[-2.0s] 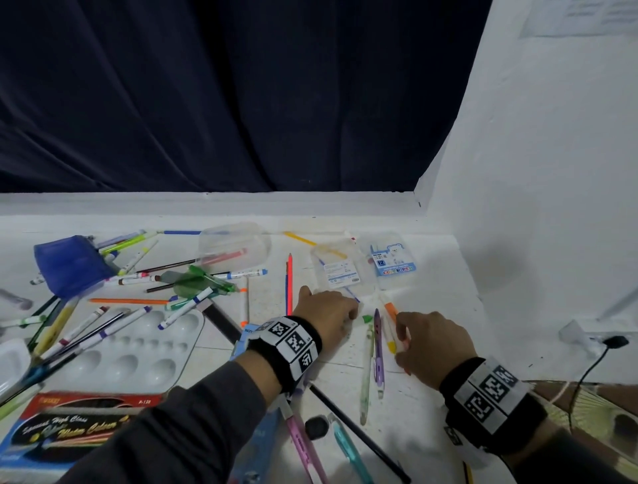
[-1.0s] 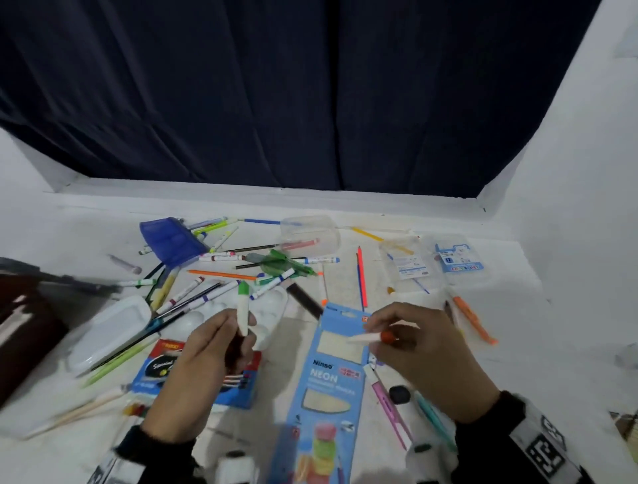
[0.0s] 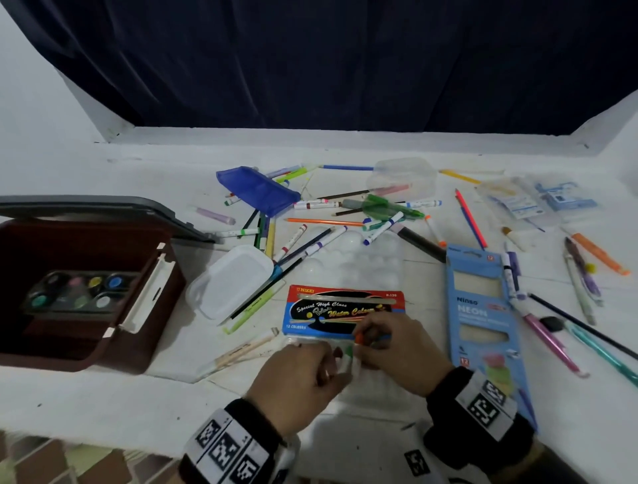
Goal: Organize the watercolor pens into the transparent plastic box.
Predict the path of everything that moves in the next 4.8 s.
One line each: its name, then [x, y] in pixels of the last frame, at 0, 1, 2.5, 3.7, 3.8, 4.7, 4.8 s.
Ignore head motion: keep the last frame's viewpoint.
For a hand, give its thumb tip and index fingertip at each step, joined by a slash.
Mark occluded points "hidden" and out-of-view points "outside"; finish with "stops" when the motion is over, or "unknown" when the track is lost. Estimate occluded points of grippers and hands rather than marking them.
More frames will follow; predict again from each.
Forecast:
white paint tube with red-orange cap: [358, 351] [361, 364] [355, 374] hidden hidden hidden hidden
translucent green plastic protractor: [384, 208] [384, 208] [384, 208] [374, 206] [378, 205] [445, 218] [444, 217]
left hand: [353, 372]/[328, 377] [347, 378]/[348, 340] [351, 380]/[345, 345] [356, 228]/[356, 218] [357, 227]/[357, 216] [370, 214]/[365, 215] [369, 217]/[364, 218]
right hand: [354, 349]/[356, 340] [340, 382]/[346, 344] [338, 387]/[344, 360] [368, 219]/[380, 203] [376, 213]/[379, 204] [442, 236]/[447, 236] [442, 236]/[446, 236]

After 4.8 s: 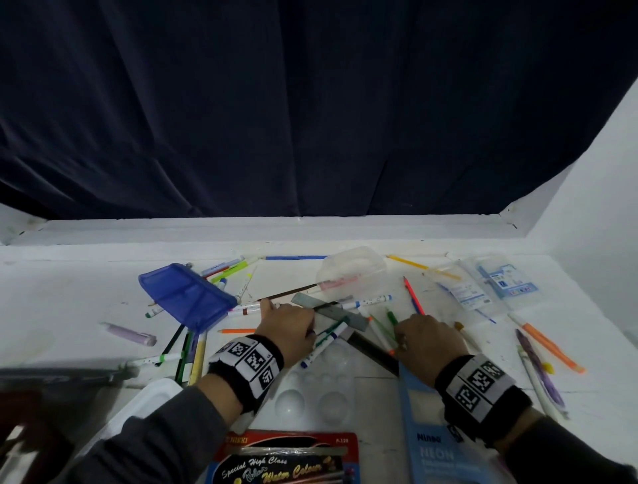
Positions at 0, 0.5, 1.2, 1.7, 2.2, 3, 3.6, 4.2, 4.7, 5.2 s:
white paint tube with purple cap: hidden [286, 347] [169, 384] [155, 382] [150, 397] outside outside outside outside hidden
white paint tube with blue cap: hidden hidden [223, 278] [233, 293] [247, 313] outside outside outside outside hidden
translucent green plastic protractor: [393, 321] [375, 322] hidden hidden hidden [379, 332] stops
blue pencil case: [186, 296] [186, 296] [186, 296] [181, 306] [175, 309] stops
left hand: [313, 326]/[309, 327] [277, 348]/[283, 345] [149, 372]/[167, 362] [144, 360]/[163, 347] [143, 378]/[158, 359] outside outside outside outside outside
right hand: [393, 346]/[398, 342] [371, 346]/[376, 347] [236, 288]/[230, 284] [219, 305]/[213, 307] [243, 316]/[237, 313] outside outside outside outside [453, 470]/[457, 462]

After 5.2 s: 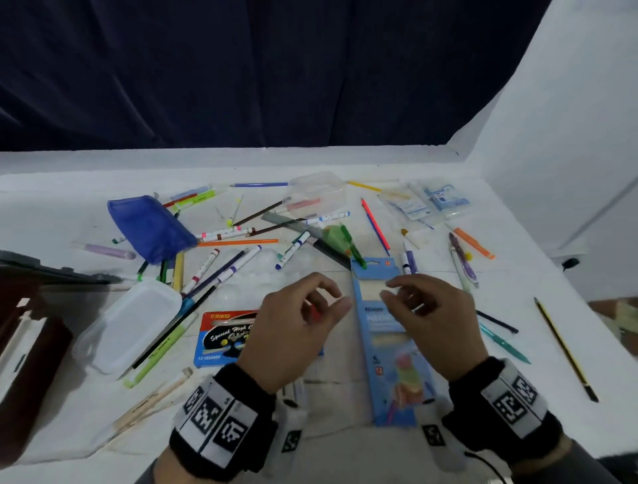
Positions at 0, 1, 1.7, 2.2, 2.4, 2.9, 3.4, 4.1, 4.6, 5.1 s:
white paint tube with ochre cap: [410, 237] hidden [426, 221] [396, 228] [342, 268] [275, 369] [305, 376] [312, 389] stops
white paint tube with yellow cap: [466, 250] hidden [465, 252] [447, 235] [422, 262] [340, 349] [330, 371] [320, 384] [322, 393] [319, 384]
red and blue Water Colour box: [254, 337] [254, 337] [254, 337] [254, 337] [254, 337] [254, 337] [254, 337] [254, 337] [254, 337] [267, 331]
left hand: [352, 300]/[341, 303] [435, 233]/[413, 236] [438, 228]/[441, 225] [401, 228]/[387, 207] [353, 264]/[323, 244] [278, 368]/[270, 349] [318, 380]/[309, 365] [314, 398]/[303, 359] [313, 403]/[301, 366] [250, 360]/[251, 330]
right hand: [385, 295]/[388, 289] [462, 245]/[463, 242] [468, 252]/[466, 238] [455, 241]/[447, 234] [427, 265]/[424, 260] [339, 352]/[335, 336] [326, 376]/[319, 360] [315, 387]/[308, 358] [318, 393]/[305, 367] [296, 400]/[287, 374]

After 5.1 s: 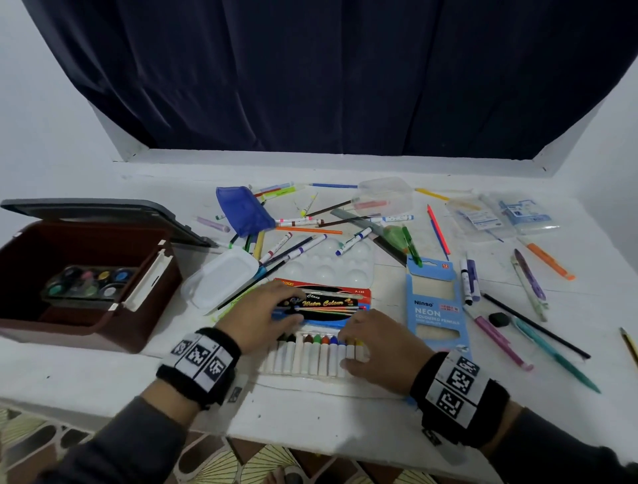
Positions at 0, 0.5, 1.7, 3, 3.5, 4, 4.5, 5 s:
clear tray of paint tubes: [314, 356] [291, 355] [365, 263] [334, 322] [334, 330] stops
red and blue Water Colour box: [321, 304] [322, 307] [280, 284] [277, 326] [265, 334] [259, 331] stops
left hand: [304, 319]/[308, 296] [318, 325]/[328, 290] [265, 320]/[279, 254] [269, 353]/[286, 296] [256, 359]/[274, 304] [251, 354]/[266, 302] stops
right hand: [336, 358]/[332, 337] [299, 385]/[303, 333] [360, 296]/[374, 256] [323, 343]/[320, 309] [323, 351]/[320, 310] [318, 337]/[322, 307] [311, 331]/[327, 309] [305, 325]/[318, 306]

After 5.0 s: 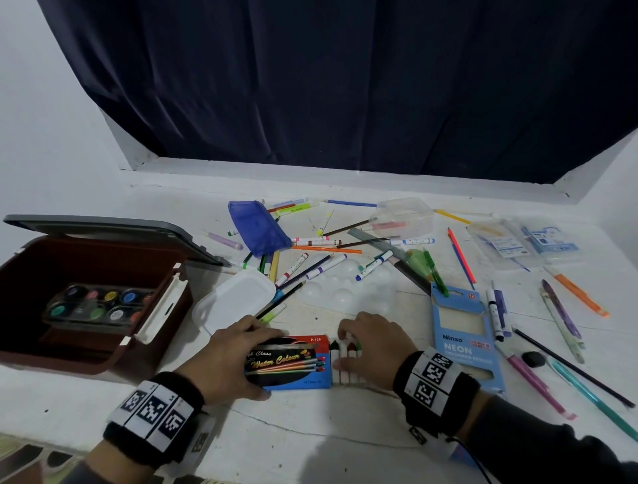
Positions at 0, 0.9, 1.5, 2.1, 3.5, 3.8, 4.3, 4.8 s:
clear tray of paint tubes: [359, 363] [350, 366] [376, 366] hidden hidden hidden hidden hidden
red and blue Water Colour box: [277, 362] [270, 361] [273, 363] [321, 366] [285, 305] [164, 299] [57, 325] [67, 340]
left hand: [270, 396]/[288, 330] [318, 388]/[326, 330] [290, 390]/[298, 328] [348, 395]/[353, 337] [206, 318]/[204, 294] [40, 277]/[58, 266] [10, 287]/[26, 270] [8, 293]/[29, 275]
right hand: [329, 360]/[341, 338] [327, 364]/[332, 341] [377, 349]/[393, 342] [349, 349]/[355, 329] [296, 356]/[303, 291] [159, 334]/[184, 278] [22, 343]/[73, 308] [48, 350]/[87, 327]

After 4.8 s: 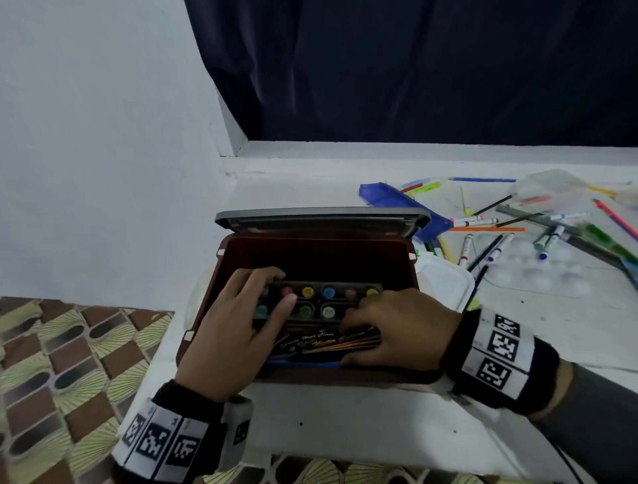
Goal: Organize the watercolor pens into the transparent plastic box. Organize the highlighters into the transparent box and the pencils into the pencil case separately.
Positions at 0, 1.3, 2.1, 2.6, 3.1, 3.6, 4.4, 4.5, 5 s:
white plastic lid: [445, 282] [445, 282] [461, 275] [429, 280] [487, 252] [561, 215] [614, 335] [622, 335] [592, 334]
transparent plastic box: [549, 193] [549, 193] [549, 193] [544, 194] [518, 196] [542, 186] [610, 265] [612, 275] [572, 332]
left hand: [290, 301]/[288, 279] [316, 306]/[315, 300] [539, 292]/[498, 272] [478, 287]/[461, 272] [503, 235]/[496, 235] [596, 206]/[600, 203] outside outside [535, 348]/[543, 327]
right hand: [340, 361]/[339, 332] [375, 293]/[370, 279] [625, 264]/[629, 255] [572, 201]/[549, 187] [564, 206]/[524, 187] [577, 193]/[559, 165] outside outside outside

